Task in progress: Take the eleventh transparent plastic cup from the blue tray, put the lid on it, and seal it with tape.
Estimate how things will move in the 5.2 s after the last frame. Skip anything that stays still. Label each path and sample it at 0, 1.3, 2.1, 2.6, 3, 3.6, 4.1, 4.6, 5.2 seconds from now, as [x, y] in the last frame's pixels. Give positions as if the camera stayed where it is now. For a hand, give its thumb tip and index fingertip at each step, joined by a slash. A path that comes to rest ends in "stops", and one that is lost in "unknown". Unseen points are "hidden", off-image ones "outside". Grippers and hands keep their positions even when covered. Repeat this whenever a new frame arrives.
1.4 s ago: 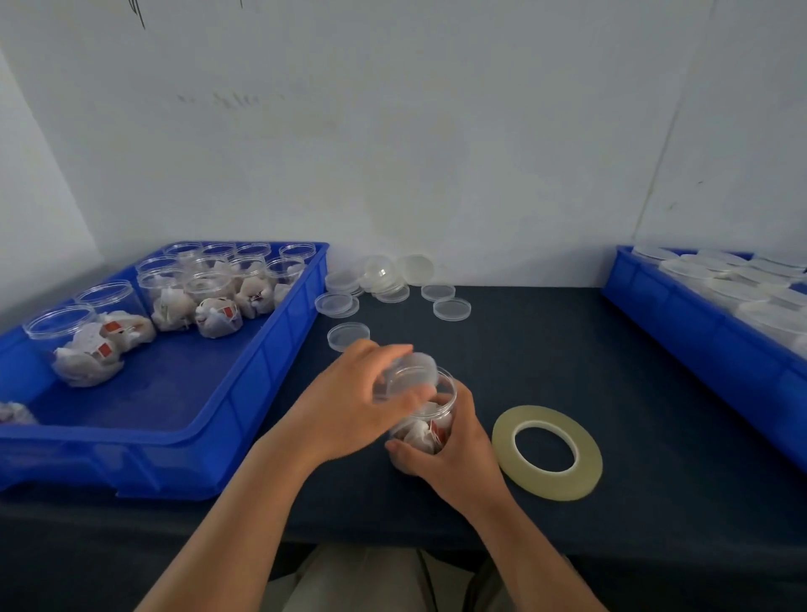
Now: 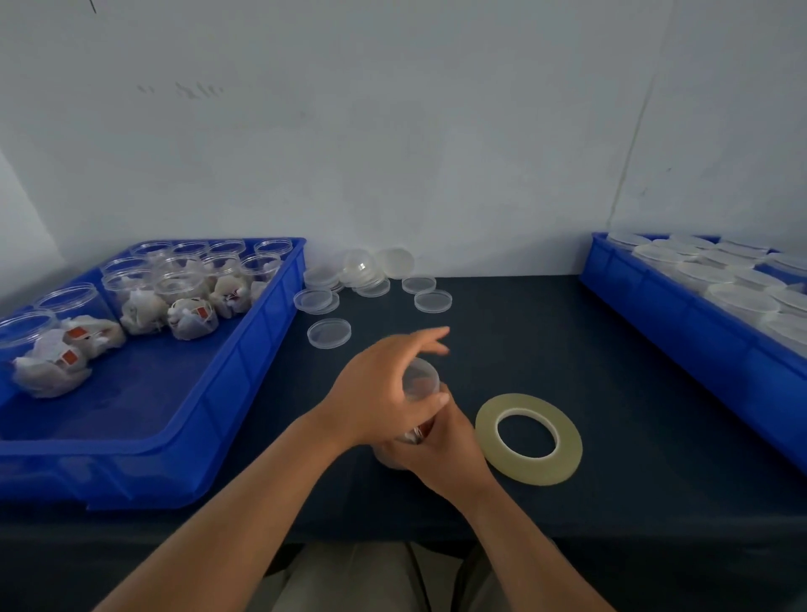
yellowish tape roll: [528, 438] [528, 438] [528, 438] [528, 438] [528, 438] [520, 437] [488, 425] [486, 437] [481, 432]
left hand: [444, 393]/[445, 328] [450, 387]/[419, 347] [443, 402]/[395, 339] [428, 426]/[394, 363] [426, 429]/[404, 380] [423, 439]/[376, 357] [486, 442]/[471, 403] [469, 432]/[462, 427] [466, 435]/[469, 423]
right hand: [373, 440]/[403, 385] [378, 444]/[404, 395] [370, 448]/[404, 384] [378, 448]/[408, 385] [405, 454]/[417, 393] [510, 446]/[523, 436] [511, 455]/[475, 418] [477, 448]/[454, 411] [486, 443]/[459, 445]

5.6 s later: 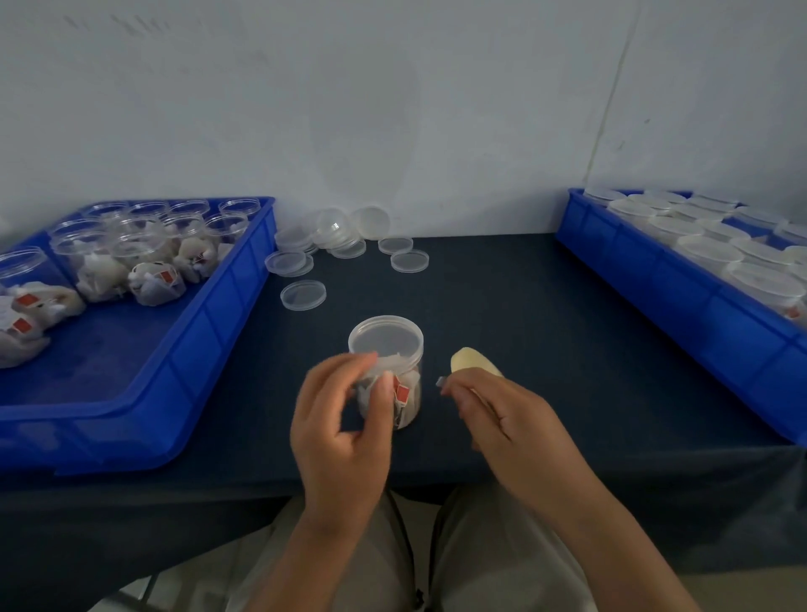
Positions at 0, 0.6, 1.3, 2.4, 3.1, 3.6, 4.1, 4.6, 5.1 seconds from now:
clear plastic cup with tea bags: [388, 379] [414, 408] [421, 408] [396, 409] [418, 409] [420, 409] [424, 412] [421, 414] [413, 420]
translucent round plastic lid: [386, 341] [425, 355] [435, 362] [397, 352] [426, 360] [430, 360] [433, 363] [430, 363] [424, 363]
yellowish tape roll: [477, 372] [483, 391] [490, 401] [499, 397] [486, 409] [489, 410] [489, 410] [489, 414] [487, 399]
left hand: [387, 377]/[374, 353] [430, 371]/[397, 310] [471, 399]/[427, 339] [409, 360]/[387, 339] [470, 402]/[415, 341] [470, 406]/[416, 341] [475, 403]/[420, 341] [447, 381]/[416, 343] [425, 374]/[415, 351]
right hand: [461, 393]/[440, 396] [461, 390]/[455, 411] [462, 391]/[458, 404] [473, 388]/[469, 385] [467, 396]/[459, 411] [471, 397]/[459, 407] [469, 397]/[469, 409] [462, 395]/[458, 400] [479, 395]/[469, 368]

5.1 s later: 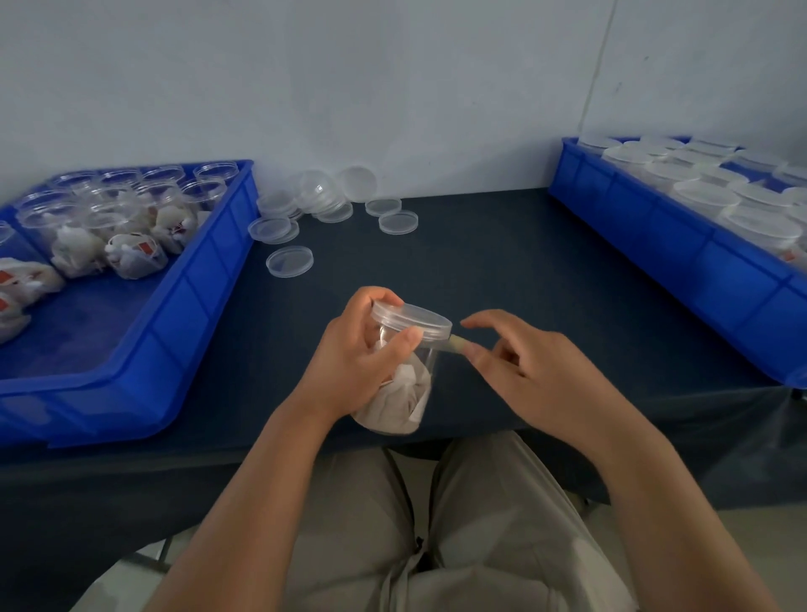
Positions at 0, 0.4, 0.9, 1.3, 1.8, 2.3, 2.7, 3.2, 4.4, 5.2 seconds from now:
clear plastic cup with tea bags: [401, 375] [399, 382] [403, 378] [381, 368] [395, 382] [403, 363] [389, 356] [402, 371] [396, 379] [396, 364]
translucent round plastic lid: [411, 319] [414, 328] [410, 322] [389, 313] [411, 326] [413, 316] [401, 303] [416, 317] [416, 326] [402, 319]
yellowish tape roll: [477, 352] [479, 344] [465, 356] [446, 353] [465, 345] [468, 349] [461, 346] [476, 346] [475, 337] [471, 347]
left hand: [412, 330]/[402, 308] [405, 321]/[415, 314] [420, 323]/[392, 286] [377, 300]/[380, 287] [378, 305]/[404, 305] [441, 332]/[388, 292] [389, 300]/[394, 284] [388, 307]/[405, 310] [396, 305]/[426, 322] [438, 331]/[385, 293]
right hand: [468, 348]/[458, 322] [460, 343]/[449, 309] [447, 343]/[442, 322] [450, 353]/[436, 321] [452, 342]/[438, 316] [452, 341]/[448, 315] [455, 353]/[446, 310] [460, 342]/[448, 316] [465, 344]/[458, 302] [441, 346]/[438, 312]

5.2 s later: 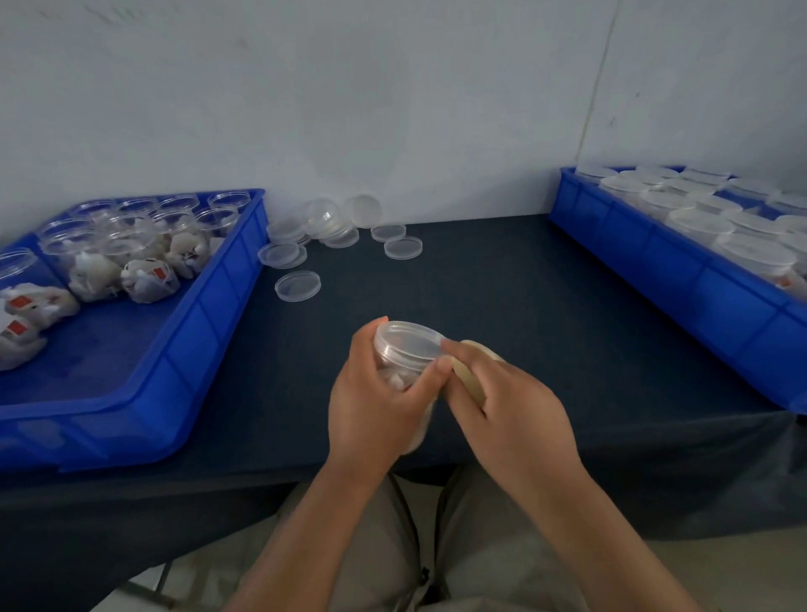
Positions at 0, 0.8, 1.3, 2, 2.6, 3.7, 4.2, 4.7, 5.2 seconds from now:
left hand: [444, 357]/[393, 319] [400, 329]/[427, 329] [385, 333]/[402, 323] [424, 354]/[382, 323] [405, 332]/[425, 338] [427, 351]/[394, 316] [408, 334]/[426, 329] [389, 338]/[401, 315] [413, 339]/[395, 311]
right hand: [447, 372]/[444, 338] [475, 371]/[465, 327] [453, 370]/[447, 340] [435, 379]/[438, 339] [461, 380]/[458, 329] [432, 390]/[442, 332] [463, 378]/[456, 327] [444, 377]/[445, 340] [437, 383]/[442, 345]

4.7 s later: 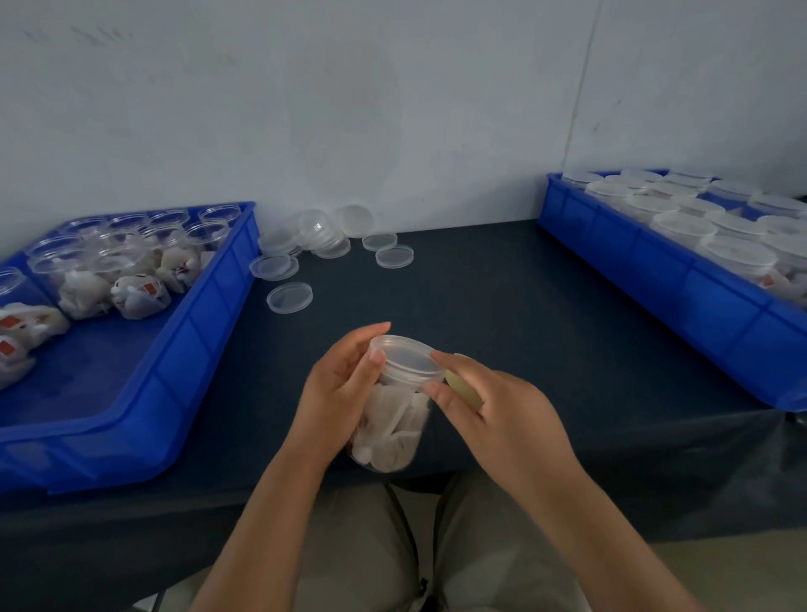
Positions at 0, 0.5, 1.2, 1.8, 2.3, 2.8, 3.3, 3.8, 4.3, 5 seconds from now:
clear plastic cup with tea bags: [393, 410] [391, 403] [400, 407] [397, 408] [408, 413] [388, 401] [393, 432] [376, 407] [387, 417] [401, 425]
translucent round plastic lid: [407, 357] [396, 349] [412, 356] [400, 353] [412, 359] [388, 349] [392, 383] [372, 354] [385, 364] [400, 370]
yellowish tape roll: [465, 385] [458, 384] [476, 376] [459, 385] [477, 389] [446, 367] [518, 367] [487, 376] stops
left hand: [378, 349]/[390, 325] [401, 350]/[384, 322] [428, 387]/[410, 319] [421, 379]/[395, 335] [443, 389]/[404, 340] [422, 374]/[378, 333] [421, 419]/[381, 364] [396, 377]/[364, 338] [399, 387]/[382, 344] [411, 391]/[395, 350]
right hand: [433, 387]/[434, 349] [426, 393]/[431, 354] [453, 383]/[442, 381] [456, 390]/[436, 400] [457, 374]/[446, 379] [434, 354]/[423, 364] [470, 359]/[463, 362] [431, 391]/[436, 364] [411, 393]/[410, 356] [443, 367]/[420, 361]

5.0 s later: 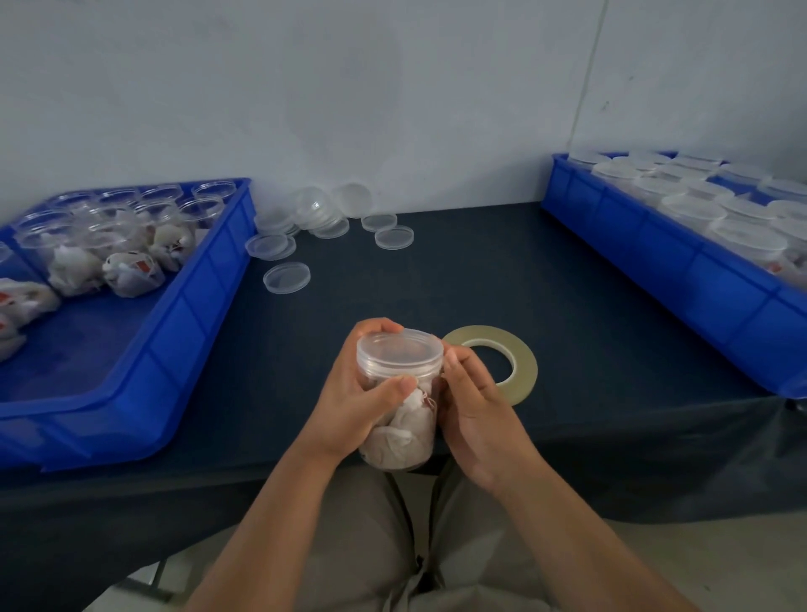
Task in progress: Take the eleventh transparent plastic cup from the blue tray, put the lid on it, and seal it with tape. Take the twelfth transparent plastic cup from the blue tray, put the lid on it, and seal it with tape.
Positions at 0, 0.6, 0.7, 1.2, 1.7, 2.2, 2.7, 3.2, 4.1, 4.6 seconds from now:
clear plastic cup with tea bags: [400, 406] [412, 406] [419, 409] [544, 305] [795, 204] [798, 254] [805, 249] [770, 233] hidden hidden
translucent round plastic lid: [400, 351] [419, 348] [429, 356] [580, 273] outside outside outside [778, 208] hidden hidden
left hand: [411, 373]/[395, 331] [387, 331]/[409, 322] [392, 330]/[420, 310] [361, 330]/[402, 354] [385, 348]/[404, 362] [395, 355]/[409, 363] [398, 356]/[412, 362] [396, 358]/[412, 365] [401, 356]/[408, 366] [336, 327]/[343, 339]
right hand: [444, 349]/[420, 342] [396, 397]/[431, 328] [389, 412]/[441, 298] [535, 309]/[587, 220] [763, 196]/outside [754, 240]/outside [731, 235]/[794, 231] [702, 215]/[776, 215] [429, 342]/[453, 376] [426, 353]/[444, 386]

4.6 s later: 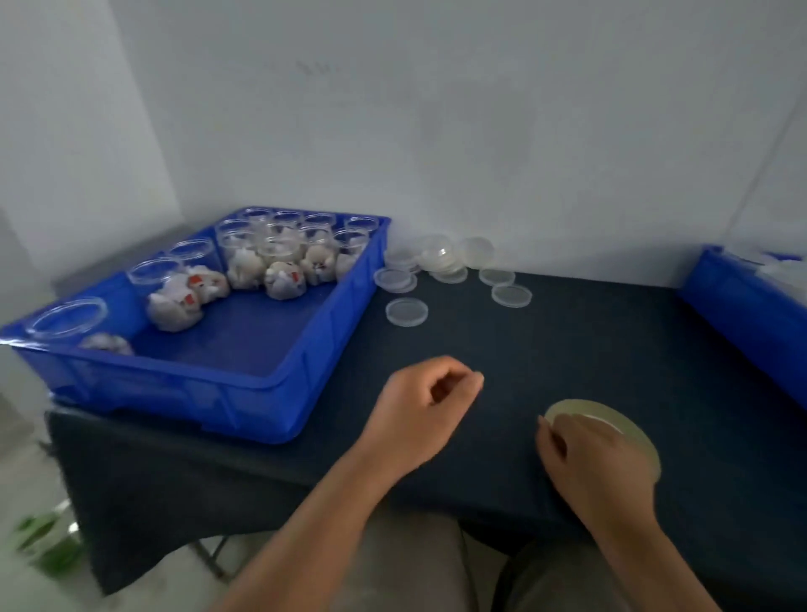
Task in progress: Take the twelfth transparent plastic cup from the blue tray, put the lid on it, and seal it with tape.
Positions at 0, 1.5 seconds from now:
clear plastic cup with tea bags: [86, 334] [176, 245]
left hand: [480, 377]/[479, 390] [194, 252]/[209, 230]

